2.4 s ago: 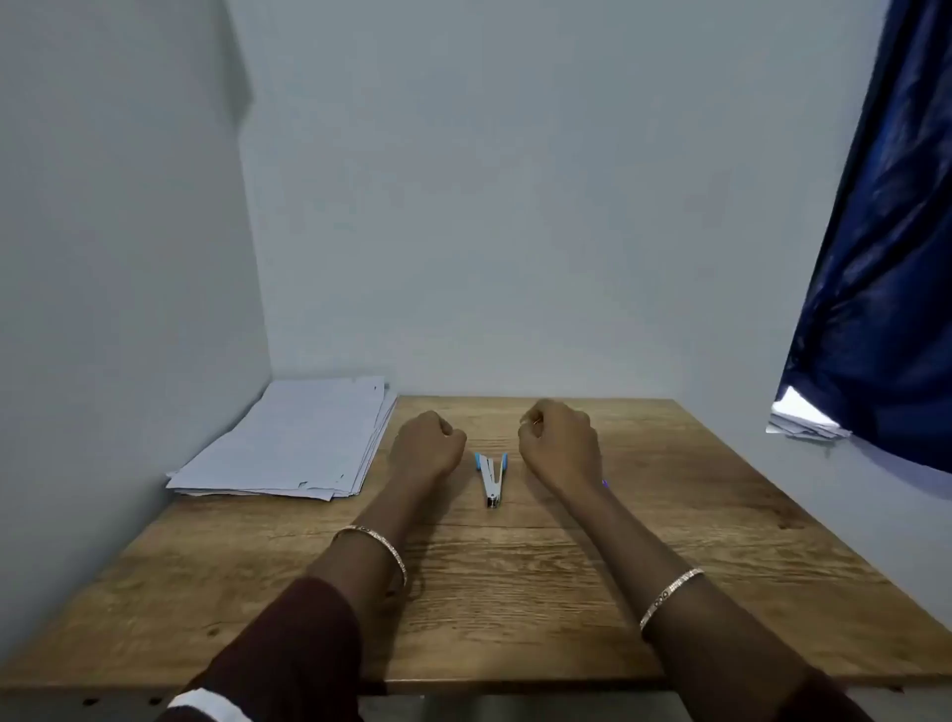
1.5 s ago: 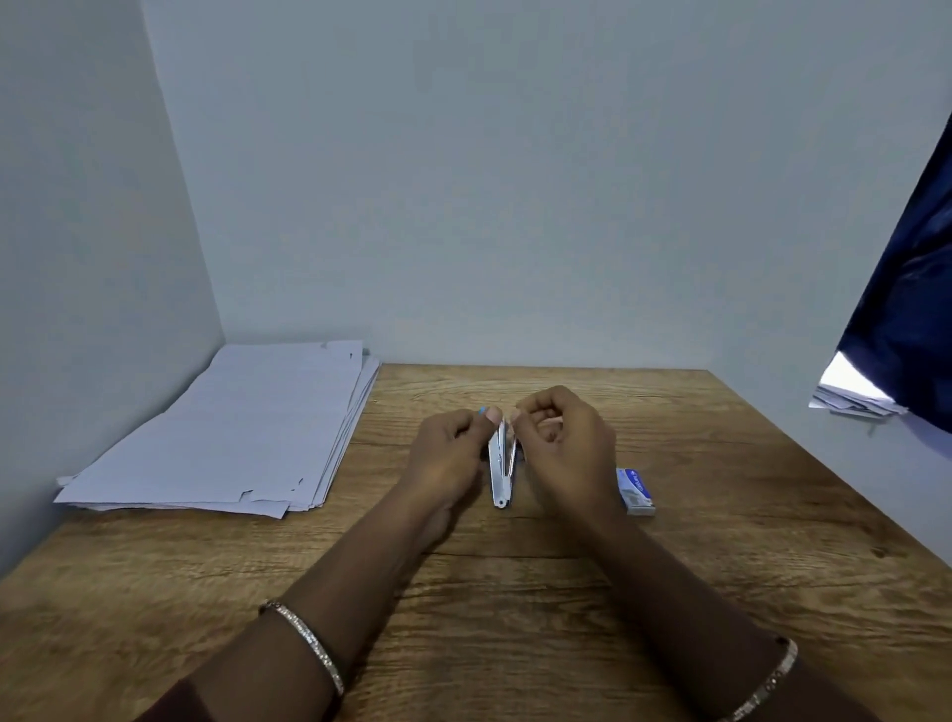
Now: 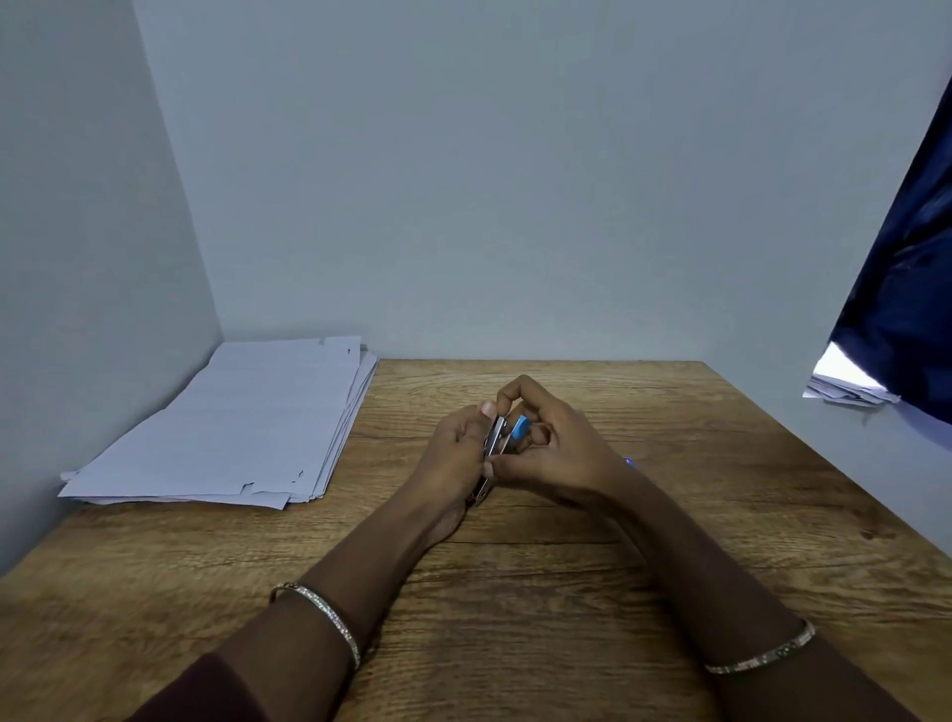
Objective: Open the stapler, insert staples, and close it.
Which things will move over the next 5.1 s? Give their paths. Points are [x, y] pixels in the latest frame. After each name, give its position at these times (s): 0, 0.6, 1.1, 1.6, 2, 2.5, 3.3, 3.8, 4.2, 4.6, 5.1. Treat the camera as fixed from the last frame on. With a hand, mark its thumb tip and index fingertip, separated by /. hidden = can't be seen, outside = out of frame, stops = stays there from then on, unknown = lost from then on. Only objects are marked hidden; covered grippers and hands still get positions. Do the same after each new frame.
small blue and silver stapler: [495, 450] [483, 454] [475, 429] [498, 452] [494, 480] [485, 468] [501, 487] [494, 476] [494, 477] [501, 477] [510, 482]
left hand: [488, 399]/[519, 418] [472, 391]/[494, 420] [417, 366]/[445, 396] [504, 402]/[523, 428] [499, 385]/[544, 428] [479, 377]/[503, 429] [481, 399]/[541, 411] [469, 403]/[531, 404] [471, 403]/[523, 416] [474, 392]/[535, 413] [465, 381]/[542, 412]
right hand: [480, 466]/[497, 414] [473, 477]/[520, 432] [515, 411]/[528, 393] [531, 402]/[533, 364] [504, 415]/[492, 376] [494, 393]/[495, 384] [488, 425]/[488, 419] [487, 433]/[485, 421] [484, 408]/[495, 402] [493, 416]/[484, 404] [497, 429]/[485, 416]

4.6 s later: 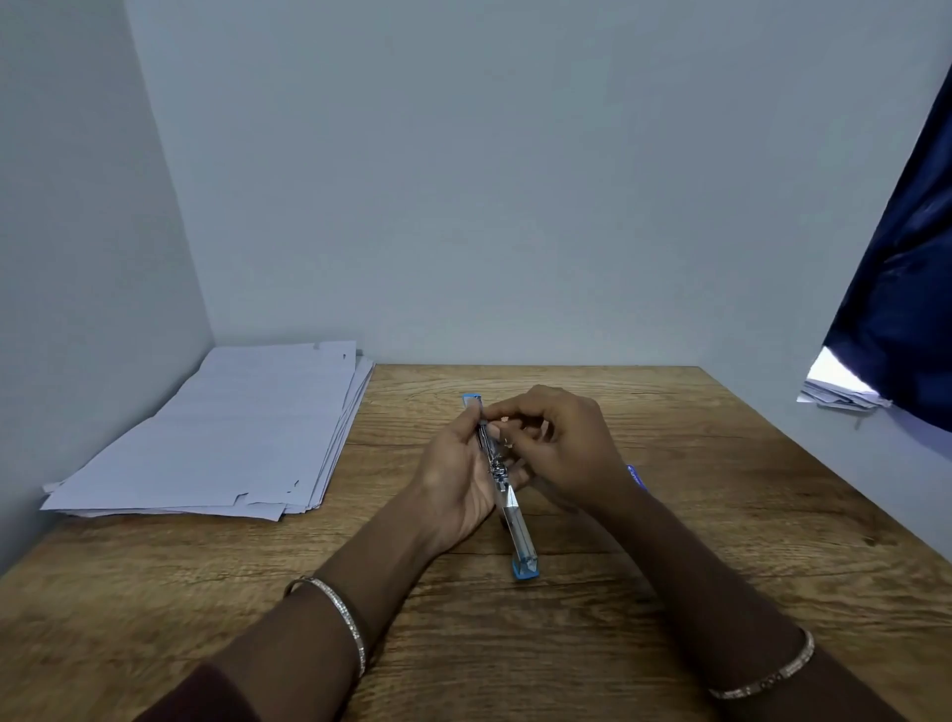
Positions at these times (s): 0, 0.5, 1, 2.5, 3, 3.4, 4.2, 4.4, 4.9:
small blue and silver stapler: [503, 485] [511, 491] [521, 503] [503, 497] [500, 498] [498, 499] [486, 519] [480, 518] [476, 513]
small blue staple box: [635, 475] [635, 475] [635, 475] [635, 475] [635, 475] [642, 495] [552, 432] [547, 432] [525, 429]
left hand: [473, 399]/[535, 420] [465, 387]/[542, 419] [477, 386]/[547, 432] [494, 419]/[501, 436] [501, 423]/[510, 432] [522, 433]/[514, 430] [531, 430]/[512, 422] [523, 428]/[511, 427] [490, 423]/[495, 436]
right hand: [493, 423]/[484, 411] [498, 436]/[485, 423] [511, 449]/[507, 444] [568, 455]/[566, 456] [574, 452]/[571, 452] [593, 494]/[647, 480] [540, 451]/[541, 412] [533, 457]/[544, 414] [532, 449]/[543, 418]

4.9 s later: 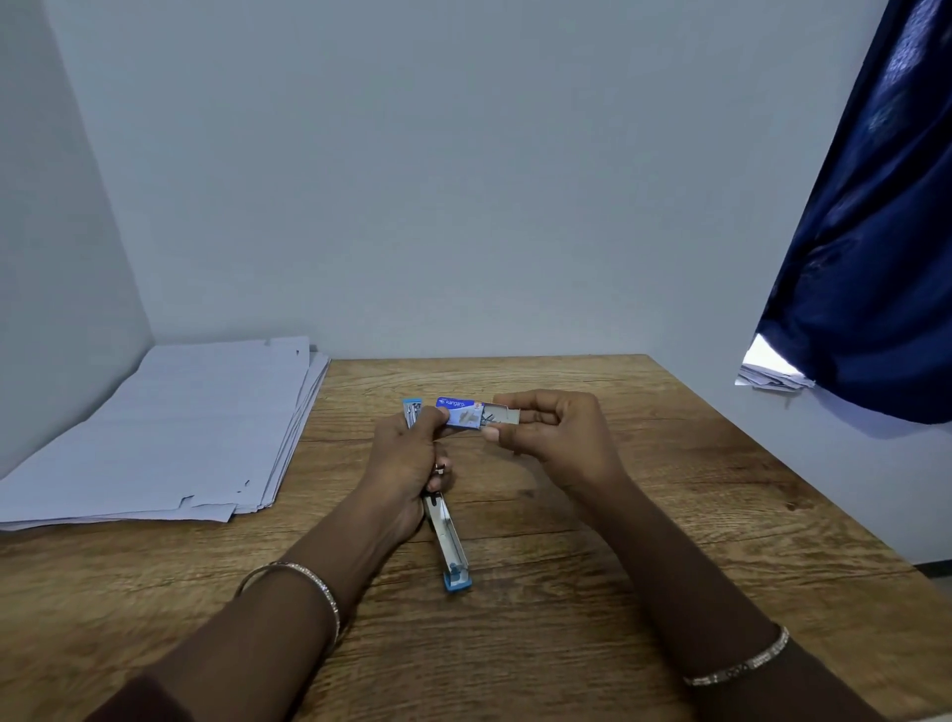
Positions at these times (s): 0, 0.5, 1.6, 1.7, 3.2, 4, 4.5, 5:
small blue staple box: [473, 414] [472, 421] [475, 427] [468, 422] [466, 410] [466, 416] [498, 427] [547, 455]
left hand: [446, 413]/[451, 426] [446, 412]/[450, 426] [445, 420]/[446, 430] [439, 418]/[440, 426] [455, 409]/[450, 405] [464, 412]/[456, 407] [479, 411]/[483, 421] [421, 400]/[454, 427]
right hand: [487, 437]/[498, 406] [505, 417]/[498, 412] [518, 400]/[516, 403] [535, 389]/[534, 391] [490, 420]/[493, 424] [483, 412]/[483, 418] [512, 406]/[511, 407] [563, 438]/[562, 435]

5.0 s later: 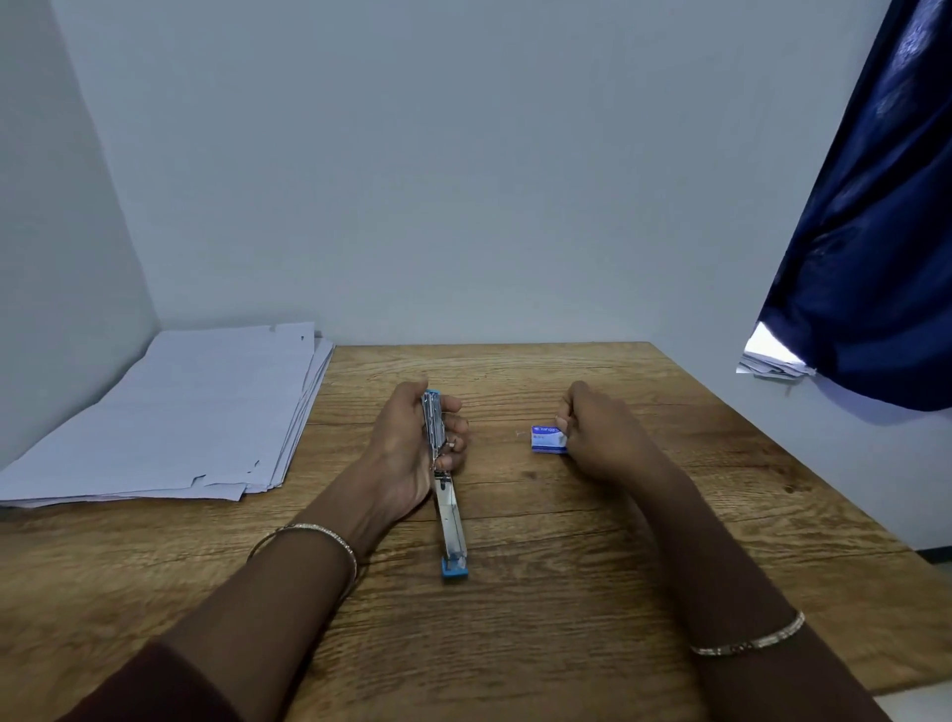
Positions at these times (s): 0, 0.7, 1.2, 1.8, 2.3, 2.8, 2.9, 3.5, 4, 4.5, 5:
small blue and silver stapler: [443, 482] [471, 488] [478, 498] [477, 498] [479, 495] [474, 482] [473, 478] [473, 478] [472, 485] [469, 481] [471, 489]
small blue staple box: [549, 439] hidden hidden hidden hidden hidden hidden hidden hidden [527, 430] [527, 430]
left hand: [426, 384]/[458, 411] [457, 389]/[481, 396] [460, 399]/[496, 409] [460, 401]/[497, 415] [452, 403]/[468, 421] [449, 408]/[488, 422] [445, 405]/[476, 409] [446, 403]/[472, 406] [445, 392]/[460, 407] [440, 379]/[455, 398] [447, 388]/[460, 407]
right hand: [566, 422]/[564, 419] [478, 428]/[470, 427] [483, 436]/[472, 440] [485, 429]/[468, 432] [488, 444]/[465, 453] [487, 442]/[461, 430] [485, 441]/[464, 426] [477, 447]/[462, 440] [479, 445]/[456, 436] [470, 446]/[454, 417] [478, 458]/[451, 439]

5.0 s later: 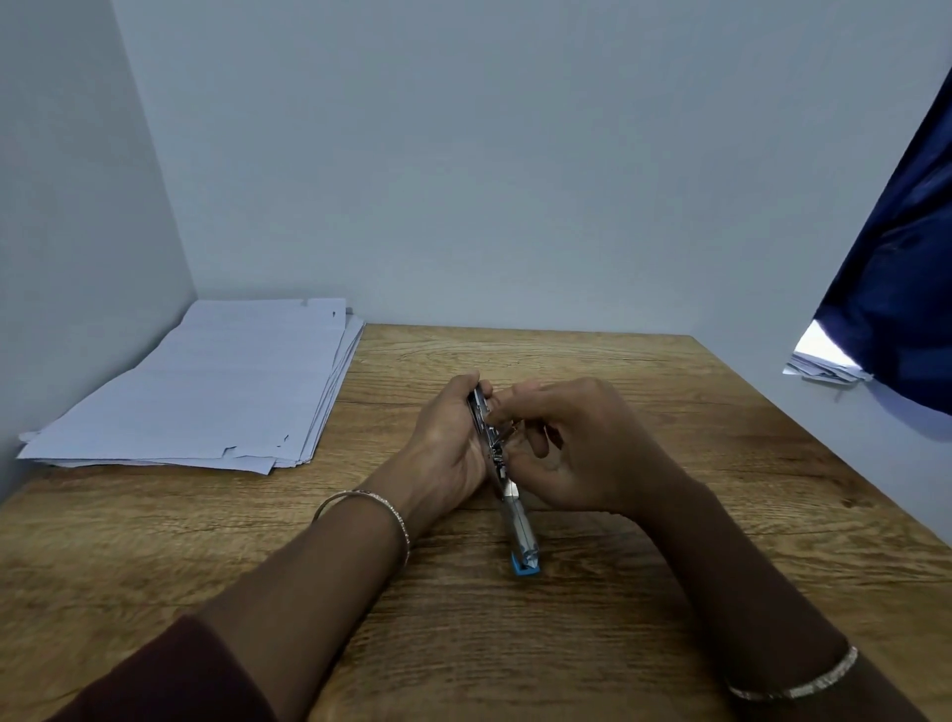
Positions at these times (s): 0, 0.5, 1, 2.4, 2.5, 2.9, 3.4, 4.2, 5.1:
small blue and silver stapler: [503, 479] [506, 477] [506, 476] [507, 476] [507, 477] [501, 472] [479, 447] [502, 383] [517, 460]
left hand: [483, 373]/[496, 393] [475, 376]/[489, 393] [486, 389]/[505, 402] [475, 377]/[512, 386] [478, 380]/[503, 393] [478, 370]/[494, 388] [436, 349]/[460, 372] [493, 314]/[530, 352] [415, 398]/[420, 400]
right hand: [514, 449]/[487, 426] [520, 412]/[502, 421] [507, 435]/[493, 433] [498, 408]/[493, 407] [499, 410]/[487, 405] [518, 404]/[491, 388] [491, 471]/[465, 430] [500, 397]/[480, 389] [506, 481]/[529, 466]

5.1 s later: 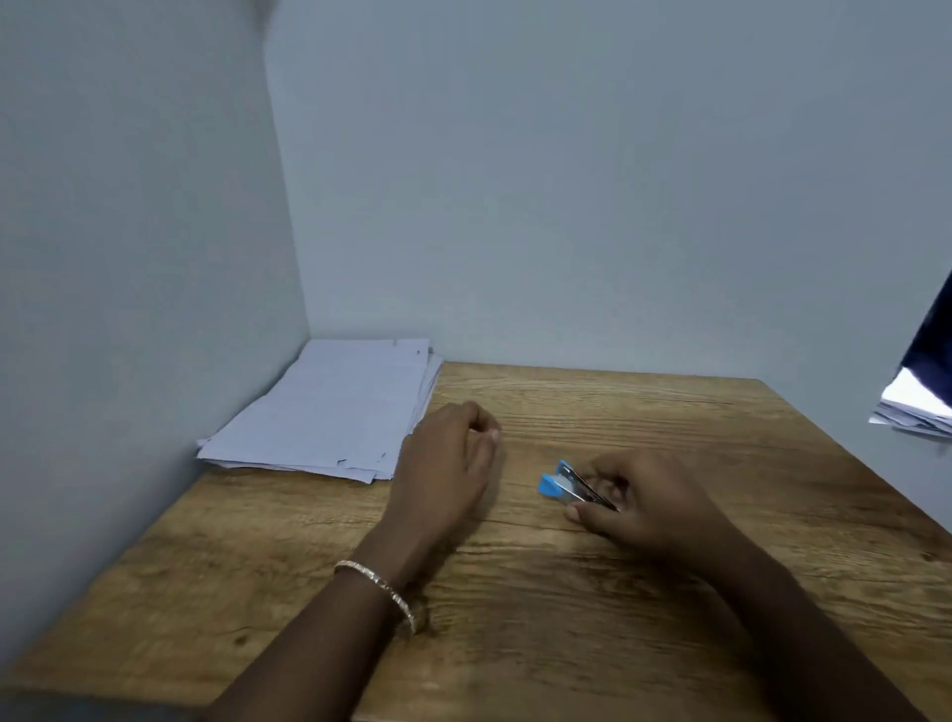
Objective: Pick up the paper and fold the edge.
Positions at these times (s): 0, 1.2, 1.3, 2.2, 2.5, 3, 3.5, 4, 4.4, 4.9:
small blue and silver stapler: [577, 487] [573, 522] [562, 521] hidden hidden hidden [603, 622] stops
white paper sheet with grey printed band: [335, 408] [355, 388] [371, 383] [528, 464] [540, 495] [460, 587] [440, 568] [479, 526] [467, 537] [431, 558]
left hand: [491, 426]/[494, 429] [297, 439]/[319, 408] [325, 390]/[346, 373] [444, 384]/[412, 353] [355, 469]/[372, 475] [295, 551]/[316, 522] [330, 610]/[344, 603] [351, 533]/[354, 558] [360, 551]/[340, 487] [441, 660]/[461, 604]
right hand: [567, 504]/[589, 493] [570, 501]/[561, 499] [559, 481]/[549, 473] [639, 491]/[627, 460] [629, 526]/[638, 457] [561, 532]/[557, 521] [542, 627]/[531, 606] [566, 505]/[553, 470] [524, 495]/[539, 468] [497, 566]/[491, 533]

